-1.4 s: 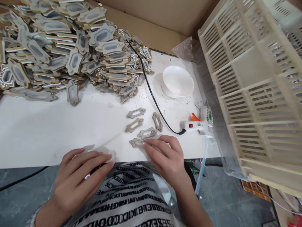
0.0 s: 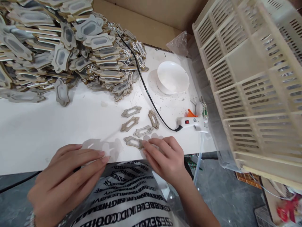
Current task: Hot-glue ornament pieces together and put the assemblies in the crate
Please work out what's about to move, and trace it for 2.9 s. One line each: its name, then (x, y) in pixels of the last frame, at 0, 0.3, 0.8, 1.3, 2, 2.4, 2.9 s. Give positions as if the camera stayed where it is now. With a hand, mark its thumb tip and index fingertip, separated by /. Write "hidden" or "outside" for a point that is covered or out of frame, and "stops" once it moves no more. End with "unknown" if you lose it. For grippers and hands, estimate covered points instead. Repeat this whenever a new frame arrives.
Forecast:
thin translucent plastic insert: (105, 150) (114, 153) (132, 151) (140, 132) (142, 131) stops
left hand: (100, 162)/(105, 164) (114, 165)/(118, 170) (130, 159)/(133, 164) (138, 146)/(140, 141) (94, 152)/(100, 144) (83, 154)/(90, 143) (92, 149)/(101, 138)
right hand: (146, 148)/(142, 144) (142, 152)/(139, 146) (144, 146)/(143, 147) (148, 126)/(146, 130) (134, 140)/(131, 142) (111, 159)/(113, 162) (114, 162)/(114, 165)

